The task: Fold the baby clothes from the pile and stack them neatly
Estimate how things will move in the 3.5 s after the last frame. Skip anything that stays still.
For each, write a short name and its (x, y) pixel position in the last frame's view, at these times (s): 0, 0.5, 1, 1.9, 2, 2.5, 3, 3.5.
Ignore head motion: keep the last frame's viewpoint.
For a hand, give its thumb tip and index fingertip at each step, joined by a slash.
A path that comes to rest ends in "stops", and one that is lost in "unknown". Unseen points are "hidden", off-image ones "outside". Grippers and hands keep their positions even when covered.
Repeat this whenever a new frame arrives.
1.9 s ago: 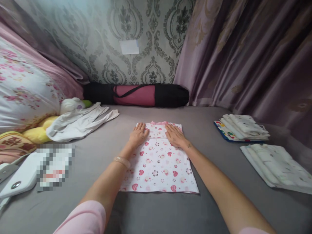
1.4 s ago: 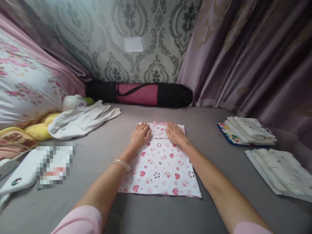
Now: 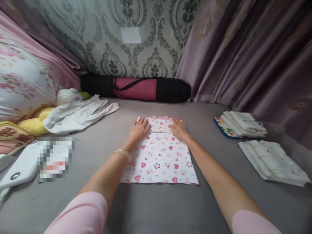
white baby shirt with pink heart print: (160, 151) (160, 151) (160, 151) (159, 154) (159, 154) (159, 151) (160, 146) (159, 134)
left hand: (150, 125)/(148, 120) (159, 147)/(160, 136) (139, 168)/(143, 152) (114, 186)/(124, 181) (114, 185)/(124, 182) (115, 176)/(122, 171) (120, 154)/(121, 152) (124, 125)/(125, 124)
right hand: (171, 125)/(173, 119) (169, 146)/(165, 136) (178, 172)/(171, 158) (200, 188)/(188, 180) (200, 187)/(188, 180) (200, 174)/(192, 168) (197, 162)/(193, 161) (193, 134)/(192, 132)

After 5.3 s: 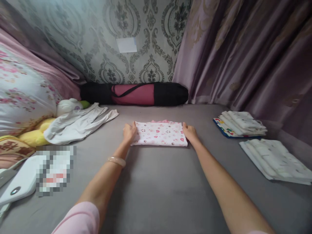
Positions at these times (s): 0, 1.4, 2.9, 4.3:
left hand: (135, 122)/(135, 127) (151, 132)/(153, 129) (136, 136)/(135, 129) (133, 139)/(134, 133)
right hand: (184, 124)/(183, 131) (154, 135)/(151, 127) (174, 130)/(177, 124) (164, 131)/(166, 124)

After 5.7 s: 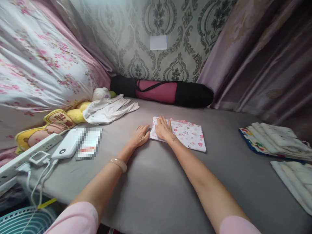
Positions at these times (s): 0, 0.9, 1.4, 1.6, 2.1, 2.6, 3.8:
white baby shirt with pink heart print: (179, 134) (179, 134) (179, 134) (179, 134) (179, 134) (180, 134) (195, 151)
left hand: (149, 132)/(150, 127) (149, 130)/(150, 125) (152, 133)/(154, 129) (152, 133)/(153, 129) (152, 133)/(153, 130) (151, 132)/(153, 128) (174, 154)/(172, 158)
right hand: (157, 125)/(158, 118) (151, 127)/(152, 123) (168, 128)/(174, 122) (177, 128)/(184, 123) (190, 132)/(197, 128) (202, 136)/(201, 134) (210, 152)/(215, 158)

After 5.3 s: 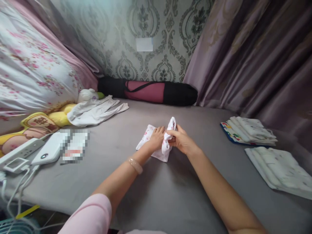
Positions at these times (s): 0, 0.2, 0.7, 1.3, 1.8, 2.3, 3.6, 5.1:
white baby shirt with pink heart print: (161, 142) (160, 143) (155, 140) (154, 141) (155, 141) (155, 141) (157, 141) (163, 133)
left hand: (167, 140)/(169, 133) (155, 142)/(156, 135) (137, 135)/(141, 145) (142, 140)/(140, 145) (141, 142)/(141, 142) (140, 141)/(140, 143) (153, 132)/(147, 135) (169, 122)/(171, 118)
right hand: (166, 131)/(168, 126) (156, 130)/(160, 123) (142, 133)/(151, 126) (152, 134)/(147, 127) (152, 132)/(147, 125) (147, 144)/(144, 134) (174, 136)/(171, 129) (180, 139)/(180, 133)

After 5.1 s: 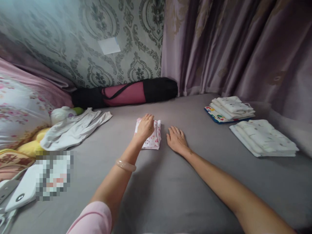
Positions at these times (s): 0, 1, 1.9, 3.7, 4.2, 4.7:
white baby shirt with pink heart print: (150, 135) (150, 135) (150, 135) (168, 135) (239, 131) (296, 126)
left hand: (153, 121)/(155, 117) (165, 148)/(161, 135) (144, 129)/(141, 122) (140, 133)/(137, 129) (141, 135)/(139, 131) (142, 135)/(139, 131)
right hand: (168, 134)/(168, 129) (168, 134)/(169, 129) (168, 135)/(169, 129) (172, 130)/(176, 126) (245, 119)/(243, 113) (311, 106)/(307, 109)

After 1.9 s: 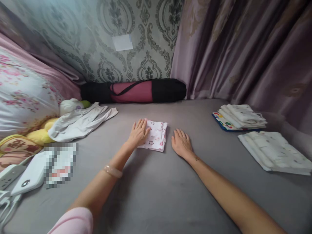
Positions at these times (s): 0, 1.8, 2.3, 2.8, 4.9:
white baby shirt with pink heart print: (154, 135) (174, 137) (252, 142) outside (287, 147)
left hand: (149, 129)/(147, 121) (145, 133)/(143, 128) (147, 134)/(144, 130) stops
right hand: (174, 137)/(174, 131) (179, 133)/(182, 129) (260, 131)/(257, 124) outside (252, 138)/(256, 133)

